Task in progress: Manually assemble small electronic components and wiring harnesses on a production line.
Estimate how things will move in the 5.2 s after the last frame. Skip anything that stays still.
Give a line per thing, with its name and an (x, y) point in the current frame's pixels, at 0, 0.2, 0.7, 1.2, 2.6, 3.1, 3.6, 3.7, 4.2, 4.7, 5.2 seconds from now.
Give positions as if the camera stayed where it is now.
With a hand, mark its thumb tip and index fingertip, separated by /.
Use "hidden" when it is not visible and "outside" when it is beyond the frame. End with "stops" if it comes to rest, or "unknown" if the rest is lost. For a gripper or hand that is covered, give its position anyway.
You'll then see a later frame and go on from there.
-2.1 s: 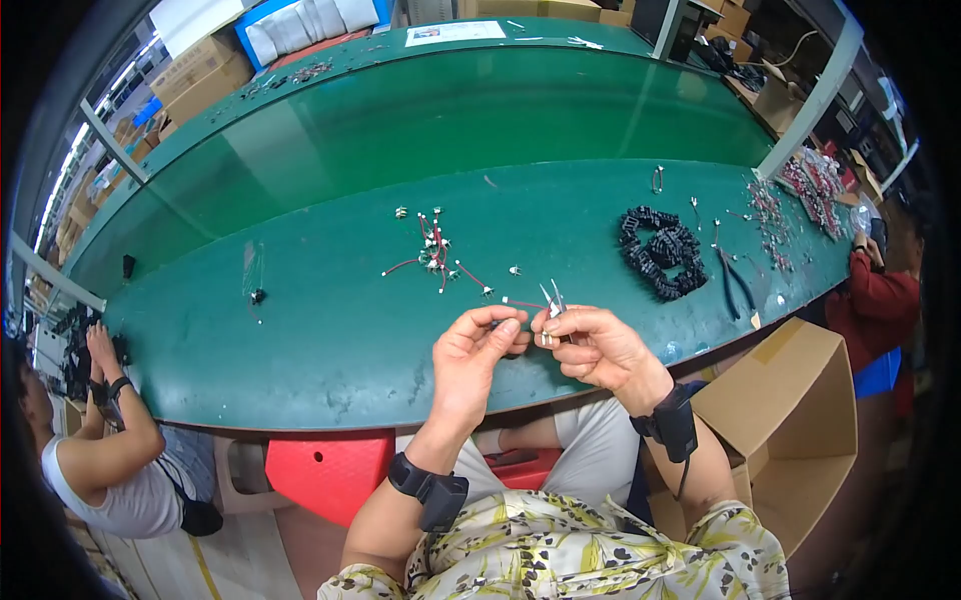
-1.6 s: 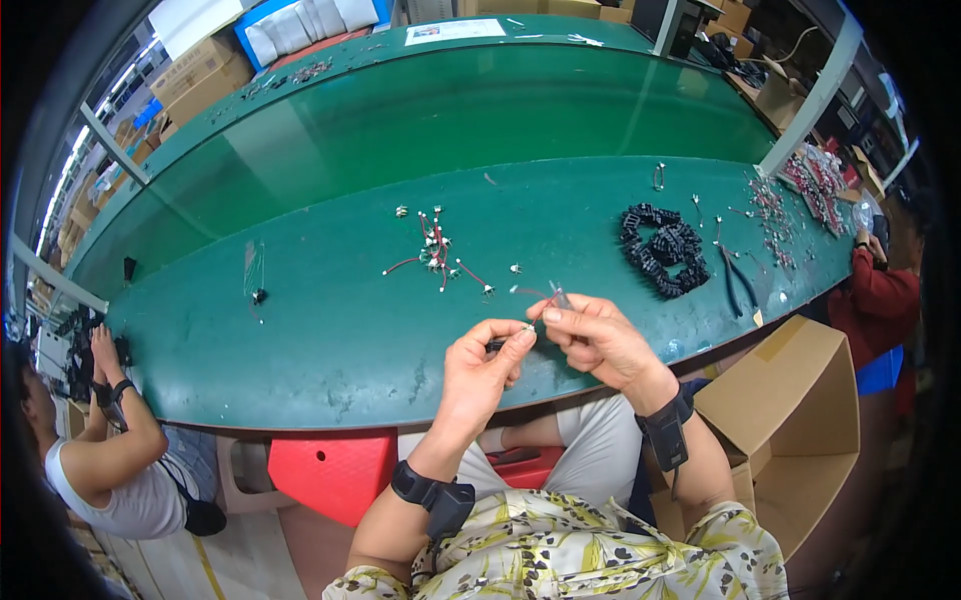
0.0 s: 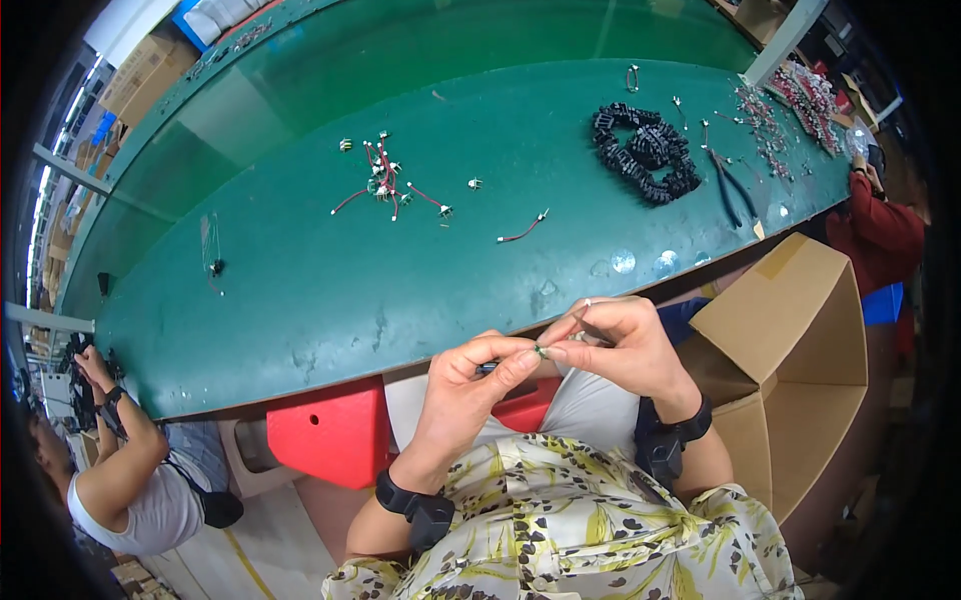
metal tweezers: (592, 328) (606, 332) (600, 354) (609, 350) (609, 376) (595, 366) (617, 340) (595, 350) (593, 358) (552, 360) (546, 349)
red wire harness with small circuit board: (562, 337) (570, 331) (573, 350) (571, 353) (582, 356) (577, 348) (522, 375) (536, 377) (532, 362) (530, 359) (514, 346)
small black plastic housing: (488, 366) (506, 345) (523, 359) (540, 365) (539, 363) (541, 357) (514, 335) (525, 343) (528, 355) (526, 356) (510, 344)
left hand: (528, 356)/(538, 345) (499, 340)/(528, 307) (524, 366)/(530, 328) (538, 381)/(536, 346) (542, 386)/(534, 342) (538, 373)/(539, 338) (508, 352)/(512, 310) (516, 358)/(521, 318) (525, 368)/(528, 329) (530, 374)/(535, 340) (518, 357)/(520, 329)
right hand: (554, 348)/(548, 336) (560, 346)/(556, 332) (556, 365)/(554, 344) (565, 360)/(561, 346) (564, 366)/(565, 348) (557, 361)/(561, 345) (570, 349)/(573, 326) (557, 351)/(557, 330) (565, 361)/(564, 343) (567, 368)/(561, 352) (561, 357)/(557, 337)

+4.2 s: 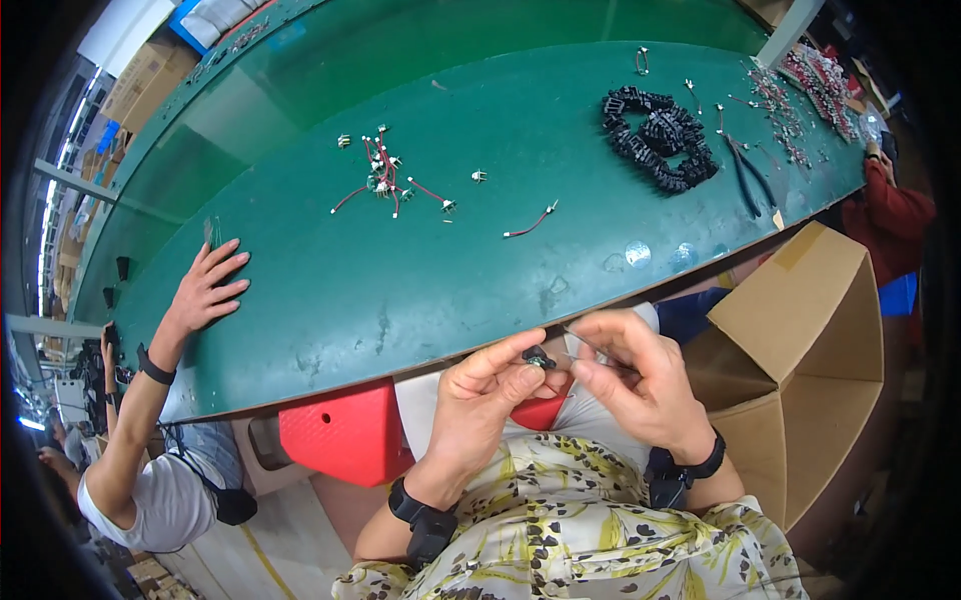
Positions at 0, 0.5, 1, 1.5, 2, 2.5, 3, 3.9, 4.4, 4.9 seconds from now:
metal tweezers: (605, 360) (562, 363) (556, 351) (561, 349) (574, 264) (623, 222) (715, 129) (740, 88) (611, 282) (575, 361)
red wire harness with small circuit board: (541, 364) (539, 362) (522, 348) (479, 344) (287, 293) stops
red wire harness with small circuit board: (532, 225) (532, 225) (532, 225) (532, 225) (532, 225) (529, 212) (476, 200) stops
small black plastic housing: (536, 357) (534, 358) (517, 346) (475, 340) (289, 285) (300, 280) stops
short stack of black plastic housings: hidden hidden hidden hidden hidden hidden hidden (717, 68) (573, 283) (522, 344)
left hand: (533, 370)/(537, 329) (539, 377)/(544, 340) (527, 359)/(528, 329) (478, 352)/(472, 323) (322, 306)/(296, 272) (548, 311)/(541, 255) (528, 281)/(504, 228) (532, 281)/(507, 240) (535, 321)/(526, 257) (494, 352)/(511, 315)
right hand: (576, 364)/(575, 344) (578, 371)/(571, 354) (571, 359)/(567, 338) (552, 364)/(549, 336) (569, 280)/(575, 252) (624, 235)/(629, 215) (704, 133)/(708, 116) (717, 68)/(702, 74) (572, 316)/(567, 261) (541, 388)/(530, 318)

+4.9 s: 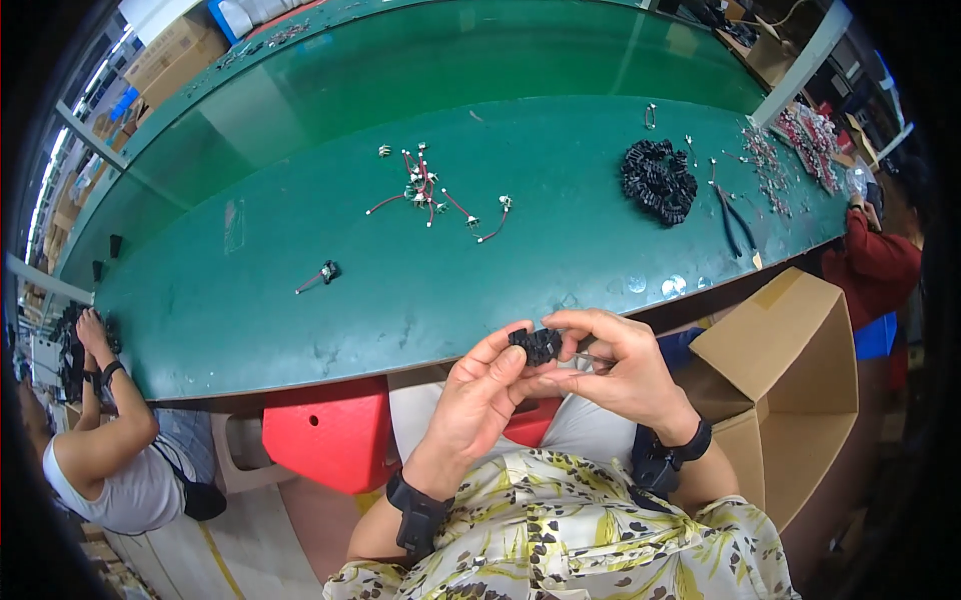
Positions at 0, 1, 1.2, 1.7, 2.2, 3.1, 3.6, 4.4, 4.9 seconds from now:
metal tweezers: (583, 360) (603, 386) (605, 377) (595, 380) (584, 390) (594, 384) (607, 351) (612, 381) (617, 370)
short stack of black plastic housings: (536, 345) (534, 357) (542, 362) (544, 362) (544, 367) (565, 371) (556, 355) (554, 390) (537, 377)
left hand: (511, 351)/(526, 322) (545, 375)/(532, 338) (548, 377)/(538, 343) (554, 379)/(541, 335) (556, 382)/(543, 335) (547, 370)/(552, 335) (543, 375)/(543, 335) (563, 420)/(550, 369) (546, 403)/(537, 352)
right hand: (550, 384)/(546, 321) (569, 372)/(569, 347) (580, 365)/(577, 347) (571, 381)/(560, 347) (560, 389)/(554, 352) (555, 388)/(556, 351) (570, 376)/(566, 325) (579, 407)/(570, 376) (584, 401)/(580, 376)

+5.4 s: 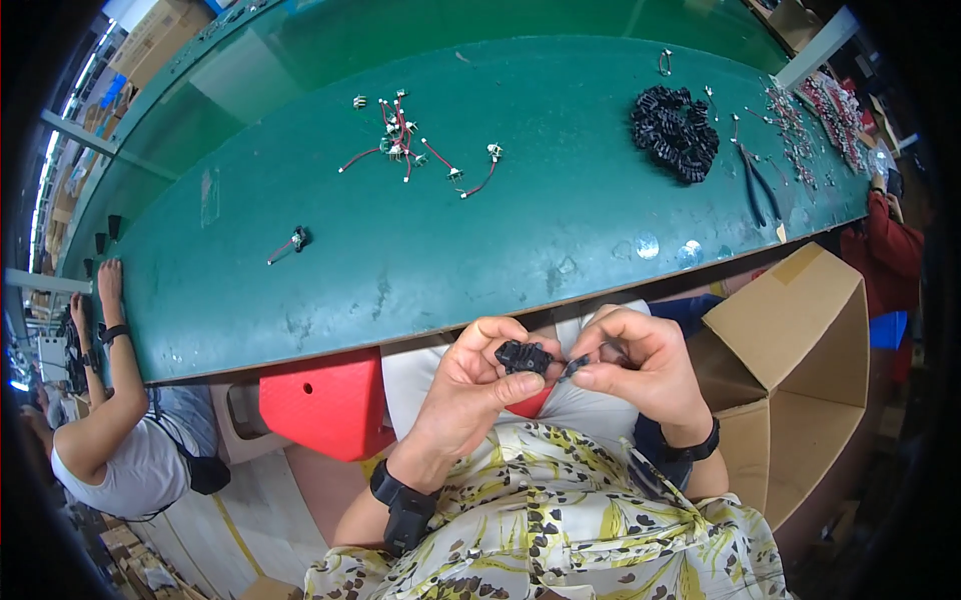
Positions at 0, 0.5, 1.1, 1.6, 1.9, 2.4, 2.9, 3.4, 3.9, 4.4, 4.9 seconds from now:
metal tweezers: (616, 349) (605, 334) (601, 357) (554, 376) (536, 219) (535, 163) (601, 287) (628, 359) (626, 393) (615, 401) (615, 398)
red wire harness with small circuit board: (486, 177) (486, 177) (486, 177) (486, 177) (486, 177) (508, 156) (564, 315) (597, 359) (595, 371) stops
small black plastic housing: (575, 364) (575, 354) (554, 363) (520, 378) (484, 352) (486, 345) (537, 348) (541, 366) (543, 361) (551, 362) (553, 358)
short stack of black plastic housings: (522, 357) (526, 347) (513, 348) (498, 373) (461, 352) (464, 347) (509, 355) (514, 371) (518, 365) stops
left hand: (535, 384)/(528, 332) (511, 366)/(511, 325) (521, 372)/(525, 319) (511, 382)/(518, 353) (468, 363)/(479, 328) (472, 357)/(487, 316) (532, 376)/(539, 329) (540, 396)/(545, 349) (537, 386)/(547, 337) (543, 385)/(548, 334) (549, 382)/(549, 333)
right hand: (578, 377)/(577, 348) (576, 364)/(577, 343) (562, 371)/(560, 355) (544, 387)/(523, 364) (521, 244)/(503, 227) (526, 177)/(520, 162) (568, 314)/(560, 309) (581, 364)/(587, 350) (584, 369)/(588, 357) stops

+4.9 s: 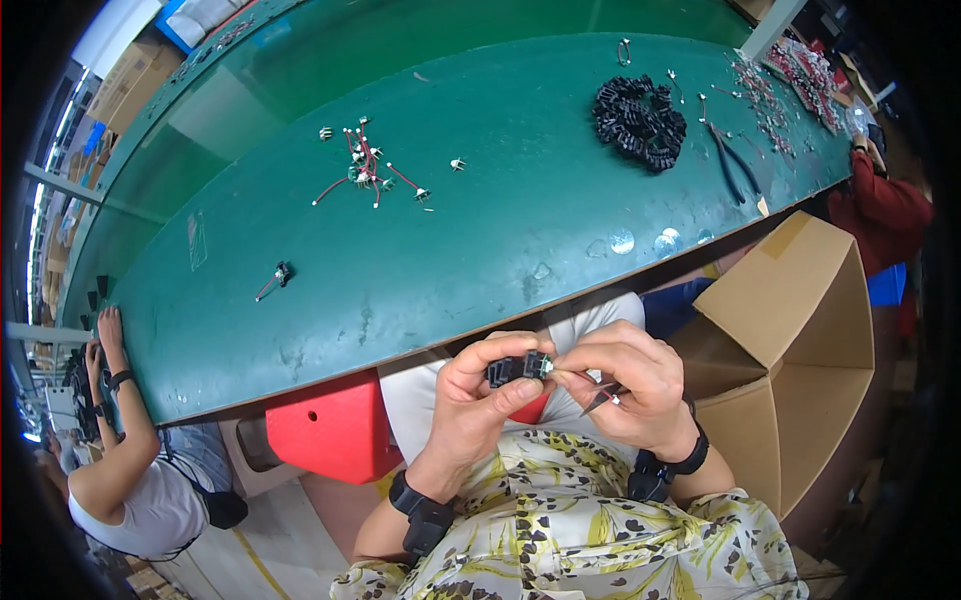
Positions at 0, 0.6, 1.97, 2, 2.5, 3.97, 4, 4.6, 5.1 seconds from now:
metal tweezers: (601, 397) (596, 394) (571, 381) (568, 381) (555, 380) (586, 345) (591, 337) (540, 354) (534, 355)
red wire harness with small circuit board: (580, 375) (571, 383) (543, 396) (543, 396) (537, 383) (516, 357) (517, 357) (499, 350) (506, 353)
small black plastic housing: (535, 364) (533, 371) (527, 380) (527, 380) (527, 379) (513, 356) (514, 356) (497, 347) (501, 352)
short stack of black plastic housings: (505, 371) (507, 372) (502, 389) (502, 389) (502, 386) (479, 370) (480, 370) (451, 377) (458, 378)
left hand: (534, 389)/(528, 340) (532, 395)/(537, 347) (531, 398)/(535, 357) (530, 398)/(534, 357) (540, 395)/(540, 359) (530, 367)/(516, 335) (530, 368)/(514, 339) (495, 370)/(485, 337) (498, 368)/(495, 338)
right hand: (562, 373)/(565, 364) (562, 382)/(553, 362) (582, 390)/(577, 365) (581, 391)/(575, 366) (571, 388)/(563, 367) (559, 358)/(551, 336) (561, 352)/(553, 330) (526, 365)/(518, 340) (521, 360)/(521, 347)

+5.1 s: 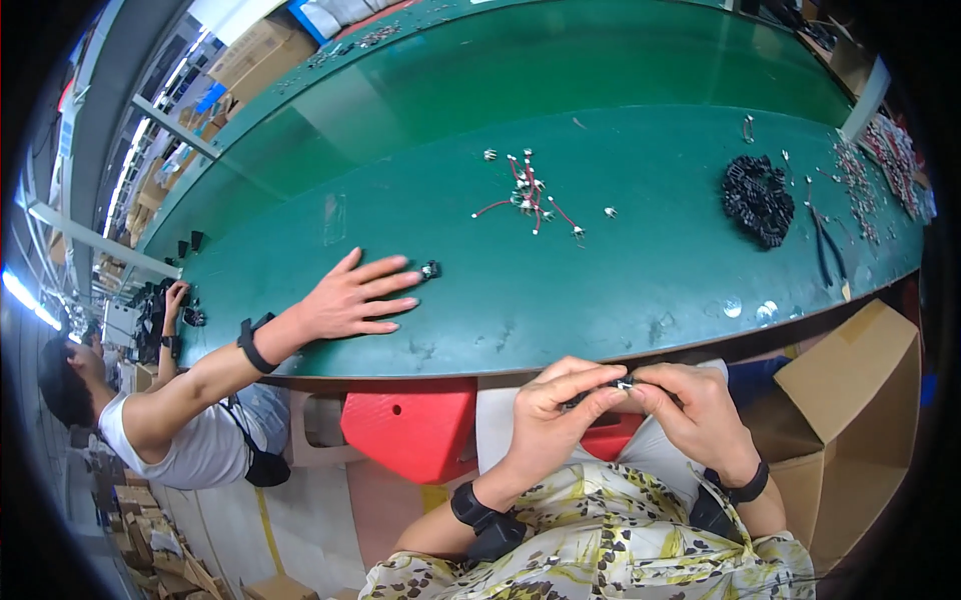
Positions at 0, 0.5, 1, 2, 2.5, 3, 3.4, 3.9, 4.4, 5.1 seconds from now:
metal tweezers: (649, 390) (653, 371) (638, 385) (599, 212) (605, 191) (674, 336) (696, 341) (688, 379) (705, 456) (686, 473)
red wire harness with small circuit board: (622, 385) (409, 270) (332, 211) (332, 211) (332, 211) (332, 211) (332, 211) hidden hidden hidden
red wire harness with small circuit board: (565, 214) (565, 214) (565, 214) (564, 215) (586, 185) (661, 332) (659, 355) (662, 385) (689, 444) (682, 458)
small black plastic housing: (617, 384) (402, 259) (336, 217) (336, 217) (336, 217) (336, 217) (336, 217) hidden hidden hidden
short stack of black plastic housings: (580, 397) (374, 325) (557, 379) (593, 388) (603, 377) (630, 378) (628, 378) (611, 401) (640, 429) (643, 437)
left hand: (615, 396)/(620, 369) (411, 300)/(382, 274) (535, 367)/(566, 348) (589, 399)/(606, 366) (600, 390)/(617, 356) (624, 391)/(640, 360) (641, 400)/(647, 369) (612, 417)/(630, 383) (631, 443)/(655, 406) (643, 457)/(657, 418)
right hand: (638, 392)/(638, 381) (635, 377)/(634, 363) (608, 399)/(610, 368) (582, 233)/(601, 215) (603, 207)/(615, 206) (640, 339)/(655, 349) (659, 357)/(669, 356) (654, 397)/(657, 388) (675, 440)/(675, 425) (681, 456)/(671, 440)

